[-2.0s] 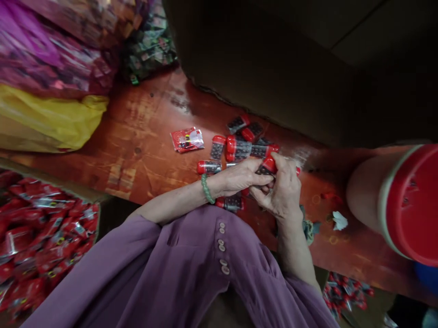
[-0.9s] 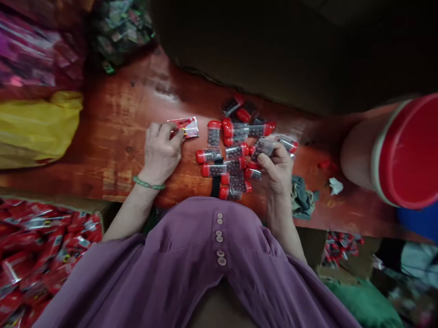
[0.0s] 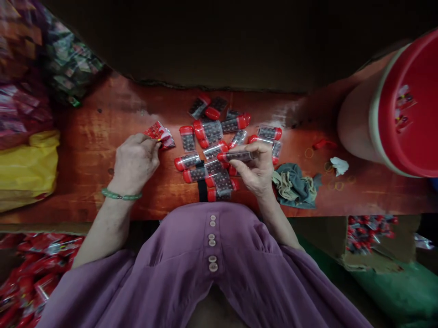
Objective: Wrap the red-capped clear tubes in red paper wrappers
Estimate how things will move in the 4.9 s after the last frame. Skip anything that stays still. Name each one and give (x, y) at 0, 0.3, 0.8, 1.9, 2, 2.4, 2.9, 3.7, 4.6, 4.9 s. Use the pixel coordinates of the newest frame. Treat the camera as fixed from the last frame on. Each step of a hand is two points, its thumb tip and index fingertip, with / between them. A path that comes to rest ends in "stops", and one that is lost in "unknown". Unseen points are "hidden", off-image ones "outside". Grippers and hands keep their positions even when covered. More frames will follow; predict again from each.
red-capped clear tube: (236, 157) (237, 161) (222, 156) (170, 135) (169, 135) (173, 152) (187, 161) (194, 168) (194, 172) (192, 169)
red paper wrapper: (157, 133) (158, 133) (179, 159) (155, 152) (152, 152) (159, 170) (163, 168) (169, 175) (170, 177) (169, 172)
left hand: (159, 144)/(160, 150) (158, 142)/(155, 147) (172, 158)/(176, 160) (155, 154)/(159, 155) (151, 157)/(154, 156) (163, 169)/(162, 167) (171, 171)/(169, 171) (184, 177)/(187, 173) (186, 181)/(188, 173) (182, 175)/(187, 165)
right hand: (230, 162)/(245, 151) (230, 166)/(246, 159) (224, 161)/(222, 147) (166, 138)/(162, 134) (164, 137)/(162, 134) (174, 158)/(173, 144) (184, 165)/(180, 159) (188, 170)/(180, 166) (185, 174)/(183, 168) (184, 171)/(182, 164)

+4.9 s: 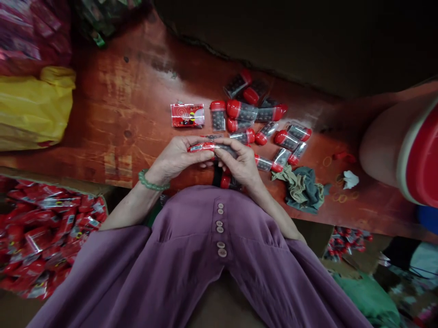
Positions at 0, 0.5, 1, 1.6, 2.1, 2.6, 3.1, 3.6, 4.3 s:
red-capped clear tube: (220, 150) (213, 138) (217, 138) (214, 149) (192, 183) hidden hidden hidden hidden
red paper wrapper: (203, 148) (189, 134) (190, 123) (201, 136) (187, 177) hidden hidden hidden hidden
red-capped clear tube: (209, 142) (209, 142) (209, 142) (209, 142) (209, 142) (211, 141) (217, 137) (228, 134) (242, 136)
left hand: (214, 153)/(215, 144) (210, 139)/(211, 143) (210, 136)/(209, 131) (219, 151)/(218, 154) (201, 194)/(208, 188) unknown
right hand: (214, 150)/(210, 143) (217, 143)/(213, 127) (219, 149)/(218, 136) (216, 160)/(221, 148) (192, 203)/(198, 190) (202, 154)/(205, 145) (211, 137)/(208, 133) (231, 124)/(222, 124) (240, 131)/(237, 116)

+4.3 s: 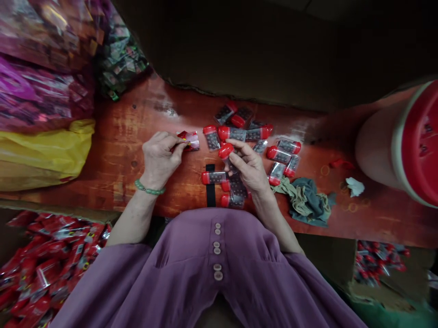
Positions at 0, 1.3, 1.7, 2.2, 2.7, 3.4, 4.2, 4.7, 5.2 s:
red-capped clear tube: (231, 158) (230, 164) (218, 172) (218, 178) (215, 177) (212, 165) (202, 181) (197, 194) (182, 199)
red paper wrapper: (187, 140) (209, 175) (205, 174) (205, 180) (203, 175) (197, 159) (187, 162) (188, 173) (184, 186)
left hand: (186, 142)/(185, 146) (209, 177)/(204, 175) (209, 176)/(205, 175) (211, 179)/(211, 179) (216, 174)/(214, 173) (209, 163)/(209, 168) (200, 169)/(201, 170) (204, 188)/(211, 188) (193, 197)/(199, 196)
right hand: (228, 154)/(225, 140) (226, 171)/(221, 158) (218, 179)/(210, 167) (217, 186)/(206, 175) (215, 182)/(211, 174) (211, 168)/(208, 157) (209, 184)/(207, 172) (202, 193)/(205, 187) (186, 207)/(201, 197)

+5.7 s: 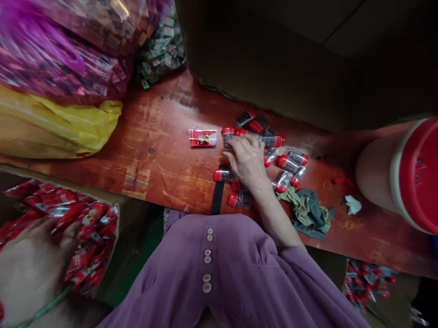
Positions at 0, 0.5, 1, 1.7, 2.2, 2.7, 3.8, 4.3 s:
red-capped clear tube: (229, 138) (232, 132) (244, 142) (254, 152) (257, 160) (247, 173) (241, 179) (241, 177)
red paper wrapper: (203, 138) (203, 138) (206, 135) (211, 132) (212, 131) (230, 160) (225, 170) (229, 171)
left hand: (84, 221)/(84, 204) (212, 146)/(212, 135) (212, 142)/(212, 143) (213, 136)/(209, 141) (215, 139)/(209, 140) (228, 165)/(227, 165) (223, 179)/(230, 178) (228, 178)/(237, 172)
right hand: (224, 151)/(227, 143) (232, 139)/(229, 127) (244, 143)/(241, 137) (257, 150)/(256, 134) (261, 154)/(253, 145) (246, 164)/(233, 151) (237, 171)/(227, 172) (235, 168)/(228, 167)

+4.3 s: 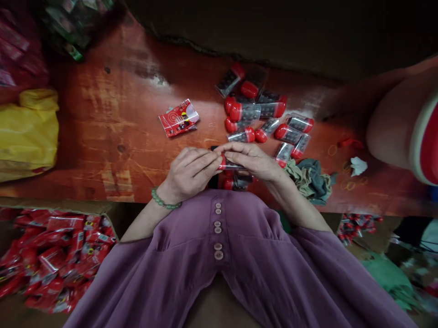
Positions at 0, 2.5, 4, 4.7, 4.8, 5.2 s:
red-capped clear tube: hidden (214, 159) (239, 146) (244, 146) (243, 144) (230, 151)
red paper wrapper: (179, 118) (179, 118) (186, 113) (188, 112) (199, 128) (208, 152)
right hand: (224, 155)/(216, 154) (220, 174)/(217, 160) (228, 152)/(232, 134) (244, 147)/(237, 131) (245, 145)/(236, 129) (227, 155)/(216, 142)

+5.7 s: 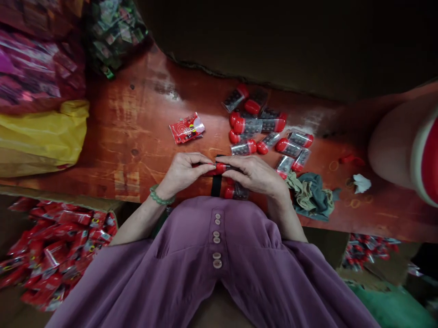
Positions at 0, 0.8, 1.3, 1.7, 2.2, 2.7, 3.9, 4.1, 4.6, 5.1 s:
red-capped clear tube: (229, 169) (224, 163) (222, 156) (220, 152) (220, 150) (217, 153) (211, 149) (210, 149) (209, 147) (208, 144)
red paper wrapper: (211, 169) (203, 164) (195, 150) (196, 145) (195, 138) (191, 138) (192, 130) (193, 133) (193, 128) (191, 125)
left hand: (217, 166)/(217, 166) (214, 156)/(214, 155) (212, 149)/(209, 152) (217, 149)/(213, 149) (213, 146)/(214, 148) (209, 146)/(211, 143) (203, 143)/(209, 138) (204, 142)/(207, 139) (210, 139)/(207, 139) (201, 139)/(204, 140)
right hand: (221, 173)/(211, 162) (216, 169)/(213, 157) (211, 166)/(209, 144) (210, 161)/(211, 144) (210, 158)/(215, 145) (208, 162)/(212, 139) (200, 162)/(204, 123) (198, 160)/(203, 123) (202, 157)/(199, 128) (199, 157)/(200, 125)

